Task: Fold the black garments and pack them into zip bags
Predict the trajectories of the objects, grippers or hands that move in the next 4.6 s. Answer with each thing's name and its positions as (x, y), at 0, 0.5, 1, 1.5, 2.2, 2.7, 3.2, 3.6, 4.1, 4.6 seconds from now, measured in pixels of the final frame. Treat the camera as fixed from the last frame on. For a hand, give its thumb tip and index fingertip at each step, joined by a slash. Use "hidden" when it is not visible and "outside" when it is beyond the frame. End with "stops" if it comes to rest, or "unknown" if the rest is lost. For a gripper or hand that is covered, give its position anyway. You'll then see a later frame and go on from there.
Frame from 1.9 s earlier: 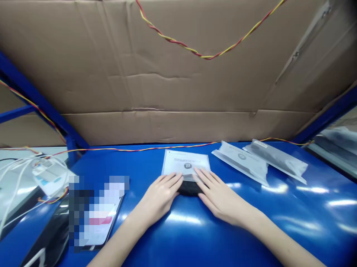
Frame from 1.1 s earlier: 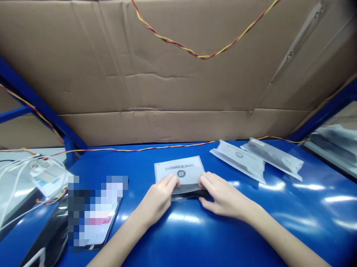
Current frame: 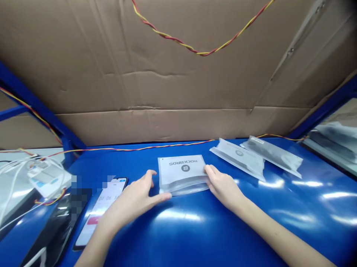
frosted zip bag with logo: (182, 174) (191, 177) (194, 180) (188, 176) (179, 177) (197, 192) (214, 178) (229, 182) stops
frosted zip bag with barcode label: (274, 155) (274, 155) (274, 155) (274, 155) (274, 155) (274, 155) (274, 155) (278, 154) (234, 148) (192, 165)
left hand: (167, 191)/(160, 179) (180, 194)/(176, 207) (178, 201)/(175, 210) (164, 191)/(161, 199) (148, 171)/(146, 174) (177, 187)/(180, 172) (179, 193)/(174, 174) (178, 193)/(174, 174) (177, 188)/(173, 175) (172, 180)/(173, 179)
right hand: (210, 178)/(205, 176) (187, 203)/(184, 202) (188, 207)/(188, 213) (200, 186)/(205, 196) (197, 186)/(193, 183) (185, 204)/(185, 194) (213, 169)/(211, 169) (266, 159)/(263, 150) (247, 154)/(236, 141) (202, 180)/(191, 172)

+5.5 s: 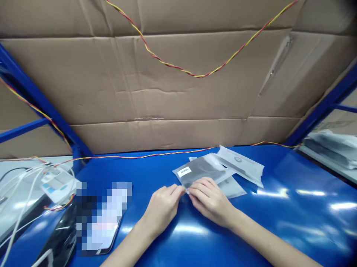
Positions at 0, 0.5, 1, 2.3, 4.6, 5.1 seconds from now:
frosted zip bag with barcode label: (201, 171) (185, 165) (186, 170) (178, 173) (169, 180) (169, 180)
black garment: hidden hidden (186, 180) (184, 200) (193, 262) (183, 266)
left hand: (181, 192)/(184, 194) (153, 175)/(158, 177) (173, 186)/(168, 183) (171, 192)/(170, 176) unknown
right hand: (193, 196)/(187, 196) (218, 168)/(218, 170) (212, 180)/(210, 181) (203, 195)/(189, 191) (271, 249)/(263, 242) outside

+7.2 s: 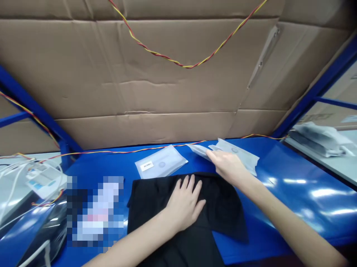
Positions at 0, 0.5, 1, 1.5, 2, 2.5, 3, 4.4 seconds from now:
frosted zip bag with logo: (202, 152) (186, 158) (181, 157) (180, 160) (188, 158) (192, 163) (186, 151) (177, 157)
black garment: hidden hidden hidden hidden (191, 157) (197, 171) (191, 163) (187, 207)
left hand: (205, 201)/(201, 183) (173, 168)/(174, 160) (190, 174)/(194, 168) (187, 171)/(189, 174) (165, 159)/(166, 159) (184, 178)/(191, 178) (167, 162)/(169, 157) (154, 181)/(153, 172)
right hand: (219, 159)/(208, 158) (205, 169)/(204, 166) (202, 173)/(196, 172) (205, 173)/(200, 177) (215, 159)/(215, 157) (204, 169)/(201, 164) (211, 166)/(199, 158) (192, 225)/(196, 211)

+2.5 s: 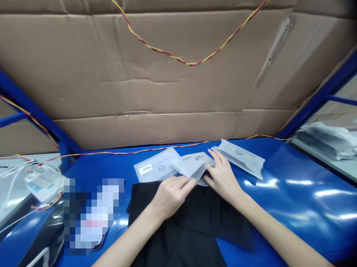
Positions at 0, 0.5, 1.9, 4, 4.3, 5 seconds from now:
frosted zip bag with logo: (194, 166) (188, 154) (173, 162) stops
black garment: (200, 174) (194, 167) (189, 217) (213, 220) (189, 243) (184, 227)
left hand: (187, 183)/(194, 182) (168, 166)/(171, 160) (155, 185)/(153, 176) (110, 180)/(117, 170) unknown
right hand: (207, 173)/(204, 167) (215, 170)/(202, 163) (195, 233)/(199, 219) (317, 158)/(297, 151) (273, 185)/(257, 182) (227, 172)/(228, 179)

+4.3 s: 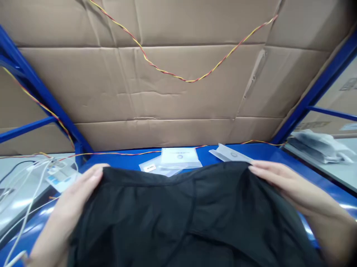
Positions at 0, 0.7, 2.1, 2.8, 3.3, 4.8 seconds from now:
frosted zip bag with logo: (231, 155) (231, 155) (181, 170) (178, 164) (178, 168) (165, 164)
black garment: (187, 215) (183, 212) (179, 209) stops
black garment: hidden hidden hidden hidden (180, 165) (172, 175)
right hand: (251, 171)/(242, 172) (222, 170)/(224, 177) (187, 196)/(179, 191) (205, 163)/(206, 167) (195, 162)/(197, 160) (179, 171)/(173, 169)

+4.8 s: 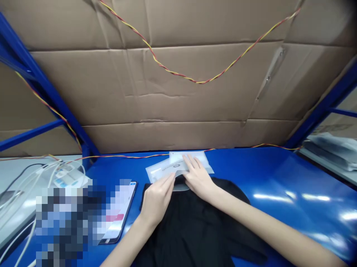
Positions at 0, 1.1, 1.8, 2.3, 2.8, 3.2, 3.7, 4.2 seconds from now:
frosted zip bag with logo: (174, 170) (193, 157) stops
black garment: (180, 180) (186, 198) (188, 213) (197, 215) (195, 195) (183, 202) (189, 201) (200, 236)
left hand: (172, 183)/(176, 174) (181, 159)/(181, 149) unknown
right hand: (187, 177)/(182, 174) (203, 195)/(195, 195) (206, 188)/(210, 191) (218, 204)/(199, 205) (226, 175)/(212, 172) (220, 175)/(214, 174) (265, 152)/(256, 150) (245, 182)/(239, 182)

